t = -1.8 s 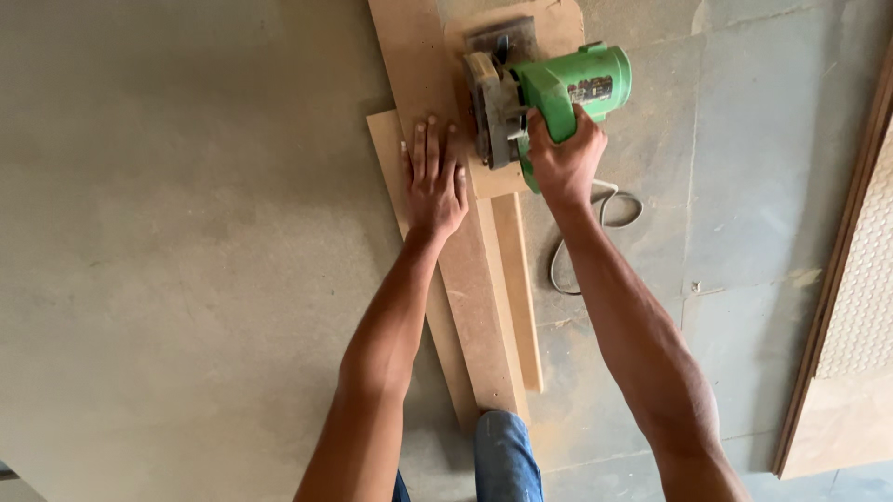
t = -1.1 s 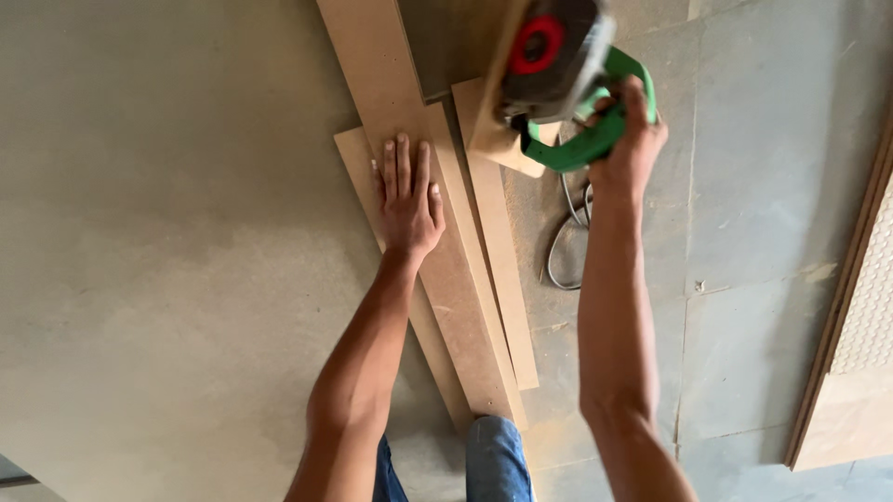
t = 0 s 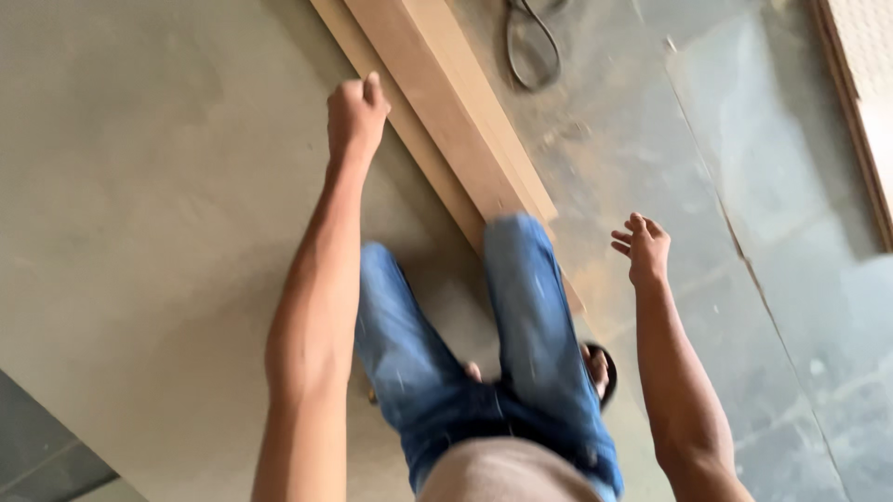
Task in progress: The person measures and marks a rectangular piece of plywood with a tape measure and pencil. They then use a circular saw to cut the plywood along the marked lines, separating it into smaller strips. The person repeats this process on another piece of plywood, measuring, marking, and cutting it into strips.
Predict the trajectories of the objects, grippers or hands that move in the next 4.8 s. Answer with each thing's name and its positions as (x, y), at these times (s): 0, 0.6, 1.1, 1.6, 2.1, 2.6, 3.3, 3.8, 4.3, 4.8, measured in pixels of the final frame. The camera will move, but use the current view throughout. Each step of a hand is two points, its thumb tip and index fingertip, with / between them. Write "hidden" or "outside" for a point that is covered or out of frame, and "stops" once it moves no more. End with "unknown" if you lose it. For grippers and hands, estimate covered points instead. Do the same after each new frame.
long narrow wooden guide plank: (412, 70) (412, 70) (539, 326) outside stops
wide rectangular plywood board: (398, 112) (398, 112) (455, 301) (456, 284) (481, 366) (425, 415) (431, 410) (458, 354) (420, 292) (428, 273)
left hand: (375, 70)/(378, 100) (477, 291)/(448, 273) (423, 300)/(410, 288) (418, 330)/(411, 312) (447, 406)/(429, 390) (405, 464)/(406, 440) (390, 447)/(391, 420) (450, 374)/(454, 354) (439, 332)/(442, 309) (447, 333)/(448, 307)
right hand: (637, 212)/(632, 212) (533, 308)/(542, 299) (573, 248)/(575, 268) (571, 265)/(581, 258) (560, 375)/(534, 380) (537, 399)/(532, 422) (528, 409)/(511, 420) (477, 404)/(491, 388) (454, 347)/(453, 332) (458, 330)/(461, 314)

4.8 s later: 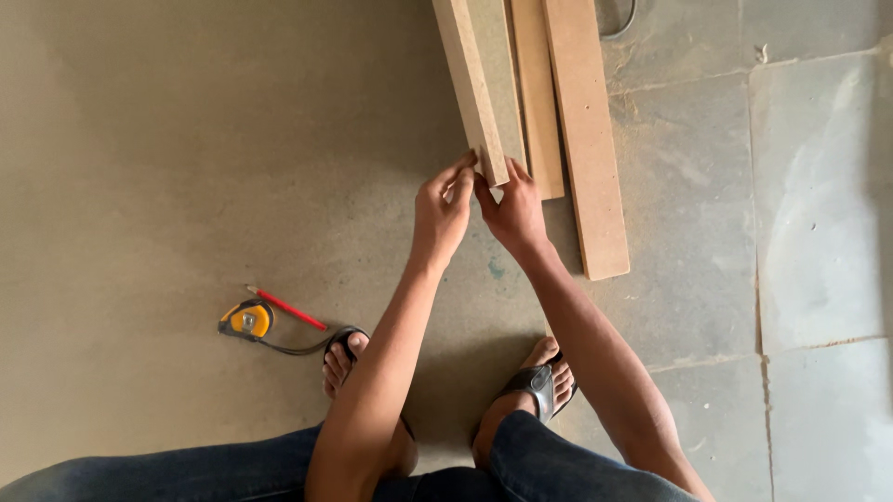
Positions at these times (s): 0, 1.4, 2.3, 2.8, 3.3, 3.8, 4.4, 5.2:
wide rectangular plywood board: (467, 77) (540, 75) (262, 62) (353, 134) (395, 158) (358, 195) stops
yellow tape measure: (247, 321) (247, 321) (247, 321) (247, 321) (247, 321) (247, 321) (151, 288) outside
red pencil: (287, 308) (287, 308) (287, 308) (287, 308) (287, 308) (217, 396) outside outside
left hand: (466, 170)/(471, 152) (493, 167)/(516, 123) (176, 137)/(197, 86) (125, 235)/(153, 194) (226, 272)/(199, 232) (298, 393)/(240, 368) (202, 297)/(101, 250) outside
right hand: (477, 179)/(486, 155) (538, 125)/(589, 59) (557, 121)/(549, 109) (583, 151)/(634, 121) (550, 189)/(575, 134) (328, 361)/(303, 354) (179, 238)/(193, 241) outside

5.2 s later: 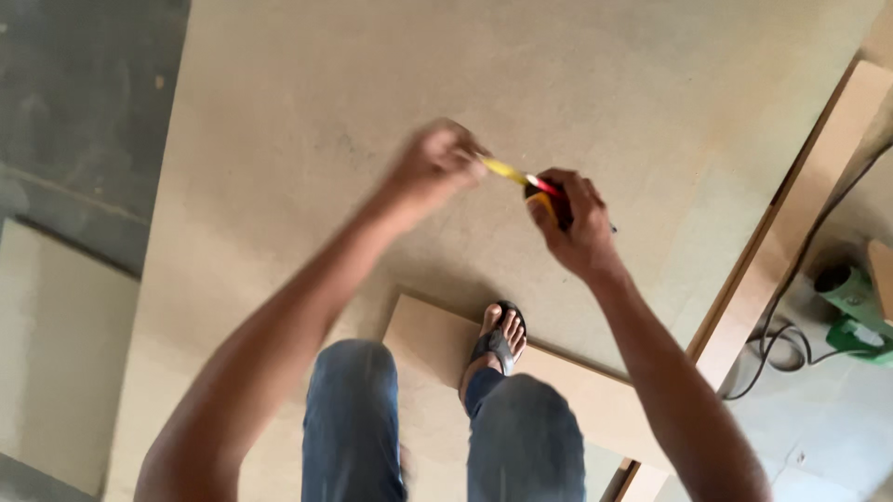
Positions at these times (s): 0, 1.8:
yellow tape measure: (548, 204) (716, 207)
red pencil: (555, 192) (695, 180)
right hand: (535, 205)/(544, 180) (679, 191)/(689, 198)

